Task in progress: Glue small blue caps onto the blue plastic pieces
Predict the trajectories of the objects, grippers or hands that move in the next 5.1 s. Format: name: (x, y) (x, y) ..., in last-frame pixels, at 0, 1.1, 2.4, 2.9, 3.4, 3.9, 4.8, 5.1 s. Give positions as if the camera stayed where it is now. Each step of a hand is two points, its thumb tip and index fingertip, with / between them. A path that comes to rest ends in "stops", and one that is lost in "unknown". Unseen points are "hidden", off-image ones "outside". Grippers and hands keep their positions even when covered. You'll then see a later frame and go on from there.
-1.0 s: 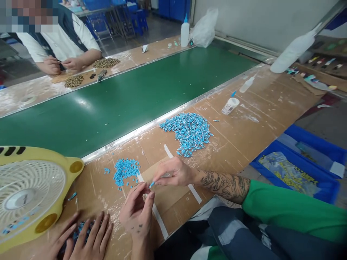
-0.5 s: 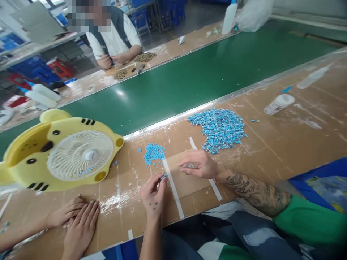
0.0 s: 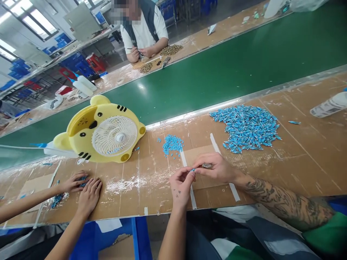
blue plastic piece: (192, 170) (195, 168) (210, 146) (206, 151) (206, 153) (203, 163) stops
right hand: (196, 171)/(193, 170) (198, 170)/(194, 168) (213, 145)/(208, 145) (211, 150)/(206, 150) (211, 152)/(206, 151) (209, 161)/(204, 157) (205, 163)/(201, 163) (205, 164)/(202, 164)

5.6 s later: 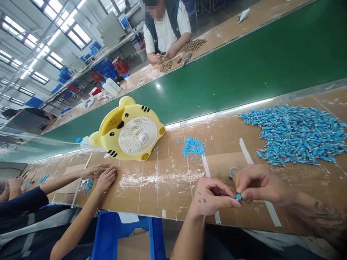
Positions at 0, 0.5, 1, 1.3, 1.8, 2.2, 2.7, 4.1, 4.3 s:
blue plastic piece: (239, 196) (238, 199) (238, 192) (233, 182) (178, 177) (169, 175) stops
left hand: (242, 208)/(232, 199) (240, 212)/(232, 202) (246, 210)/(233, 190) (233, 188)/(227, 183) (178, 178)/(179, 179) (167, 178)/(168, 177) (168, 177)/(164, 173) (190, 165)/(189, 162) (186, 159)/(185, 158)
right hand: (240, 194)/(240, 198) (240, 197)/(241, 200) (242, 189)/(240, 192) (237, 185)/(234, 182) (248, 161)/(244, 163) (235, 159)/(231, 154) (243, 158)/(227, 147) (234, 158)/(233, 162) (240, 158)/(233, 162)

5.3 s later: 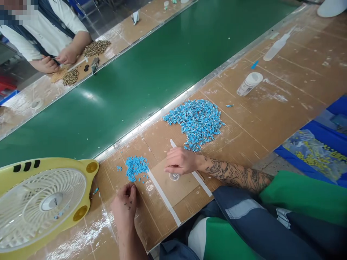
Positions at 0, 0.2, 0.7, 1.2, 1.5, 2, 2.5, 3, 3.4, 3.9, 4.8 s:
wooden glue toothpick: (175, 173) (175, 173) (175, 173) (176, 172) (176, 172) (175, 173) (174, 176) (162, 180) (161, 180) (163, 180) (175, 175)
small blue cap: hidden hidden (151, 183) (157, 186) (159, 185) (161, 183) stops
left hand: (134, 187)/(135, 186) (134, 188)/(133, 188) (152, 185)/(149, 181) (155, 188)/(152, 186) (157, 188)/(155, 185) (161, 186)/(158, 181) (162, 187)/(160, 183) (162, 185)/(160, 181) stops
right hand: (166, 172)/(168, 172) (166, 171)/(169, 171) (169, 168)/(169, 168) (176, 170)/(176, 170) (177, 173)/(177, 172) (175, 174)/(176, 173) (175, 178)/(176, 176) (163, 182)/(165, 179) (162, 183)/(164, 180) (164, 181)/(167, 177) (186, 147)/(188, 147)

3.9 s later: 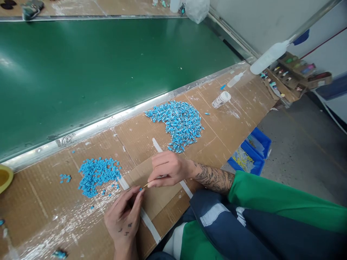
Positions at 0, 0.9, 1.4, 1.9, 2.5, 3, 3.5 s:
blue plastic piece: hidden hidden (169, 145) (148, 170) (139, 189) (138, 194) (140, 192)
wooden glue toothpick: (145, 186) (160, 176) stops
small blue cap: (141, 190) (141, 188) (142, 188) (140, 190) (137, 191) (137, 196) (138, 193)
left hand: (142, 193)/(139, 190) (142, 190)/(142, 189) (141, 191)/(142, 189) (141, 192)/(141, 190) (138, 196)/(137, 191) (138, 196)/(137, 191) (91, 233)/(96, 227)
right hand: (150, 187)/(151, 183) (171, 147)/(172, 148) (172, 145)/(169, 146) (150, 174)/(143, 170) (142, 195)/(137, 194) (143, 197)/(137, 197) (143, 199)/(136, 199)

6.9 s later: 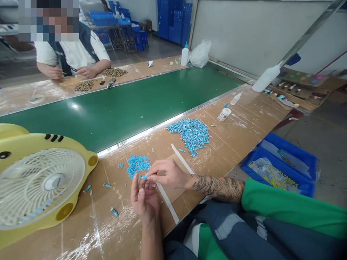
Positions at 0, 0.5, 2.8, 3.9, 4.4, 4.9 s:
blue plastic piece: (144, 177) (122, 214) (127, 208) hidden hidden hidden
small blue cap: (142, 177) (121, 215) (124, 209) hidden hidden hidden
left hand: (141, 187)/(136, 175) (104, 232)/(102, 230) (123, 209)/(121, 210) (159, 168)/(157, 168) (161, 172)/(158, 170) (163, 172)/(161, 171)
right hand: (148, 177)/(146, 178) (128, 214)/(129, 211) (180, 164)/(180, 167) (179, 168)/(179, 168) (181, 171)/(180, 172) (176, 167)/(177, 170)

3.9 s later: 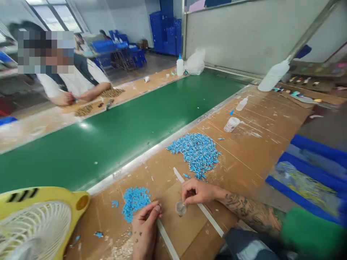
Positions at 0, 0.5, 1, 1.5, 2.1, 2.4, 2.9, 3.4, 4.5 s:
wooden glue toothpick: (183, 205) (182, 208) (179, 206) (180, 206) (179, 206) (180, 206) (179, 206) (168, 201) (168, 202)
small blue cap: (160, 206) (164, 207) (165, 209) (165, 209) (168, 211) (168, 210) (167, 207) stops
left hand: (159, 205)/(158, 202) (162, 210)/(159, 205) (164, 211)/(162, 208) (164, 209)/(161, 206) (167, 212)/(164, 207) (167, 209)/(166, 208) (167, 209)/(165, 204) (167, 207)/(166, 202) (167, 210)/(166, 206)
right hand: (184, 204)/(184, 202) (186, 211)/(186, 209) (180, 205)/(182, 207) (180, 206)/(182, 204) (180, 206)/(182, 206) (181, 206)/(183, 205) (181, 206)/(183, 204) (170, 203)/(172, 202) (171, 203)/(172, 203)

